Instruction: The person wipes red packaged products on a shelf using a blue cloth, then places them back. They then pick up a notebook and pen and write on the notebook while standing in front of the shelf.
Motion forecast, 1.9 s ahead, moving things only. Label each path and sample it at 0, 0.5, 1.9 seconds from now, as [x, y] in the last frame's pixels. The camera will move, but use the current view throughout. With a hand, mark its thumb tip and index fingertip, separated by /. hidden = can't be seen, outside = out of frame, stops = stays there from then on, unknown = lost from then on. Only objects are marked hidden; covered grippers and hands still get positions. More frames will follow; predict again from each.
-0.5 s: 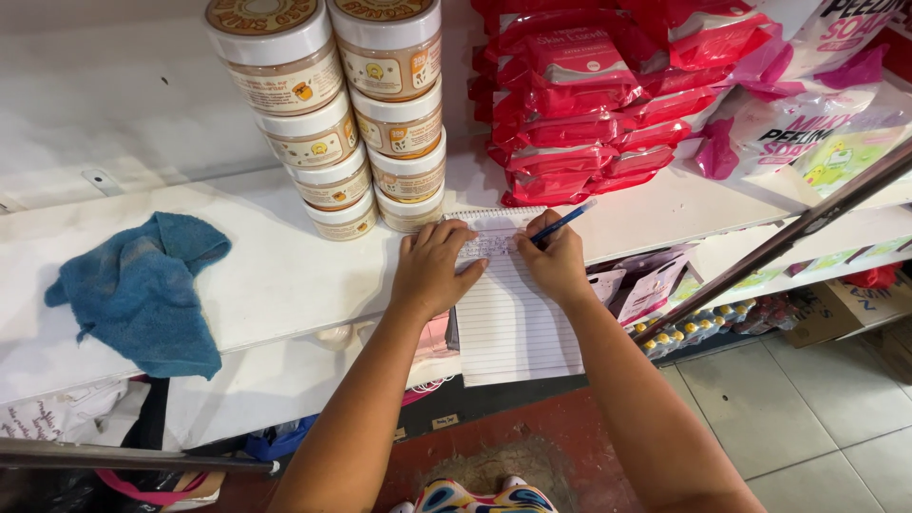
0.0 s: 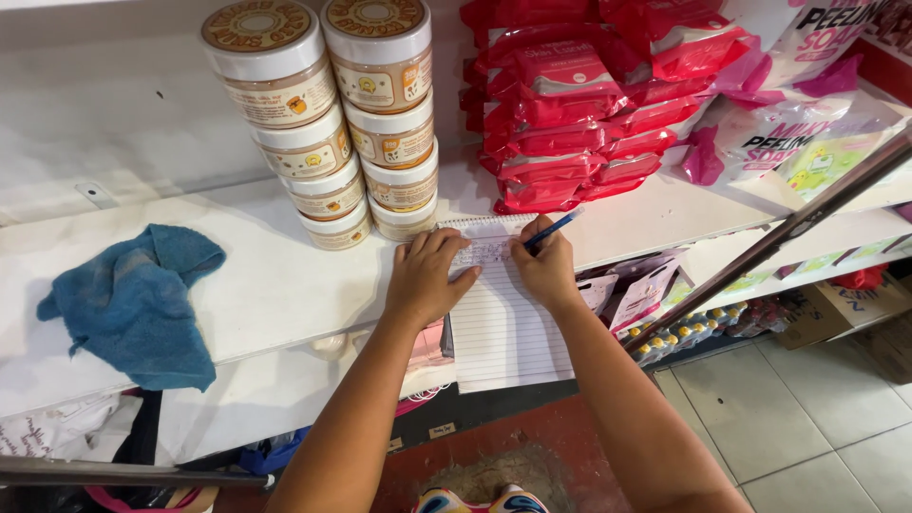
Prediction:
blue pen: [549, 231] [554, 228] [502, 260]
right hand: [512, 240]/[524, 241] [516, 240]/[528, 242] [504, 281]/[526, 276]

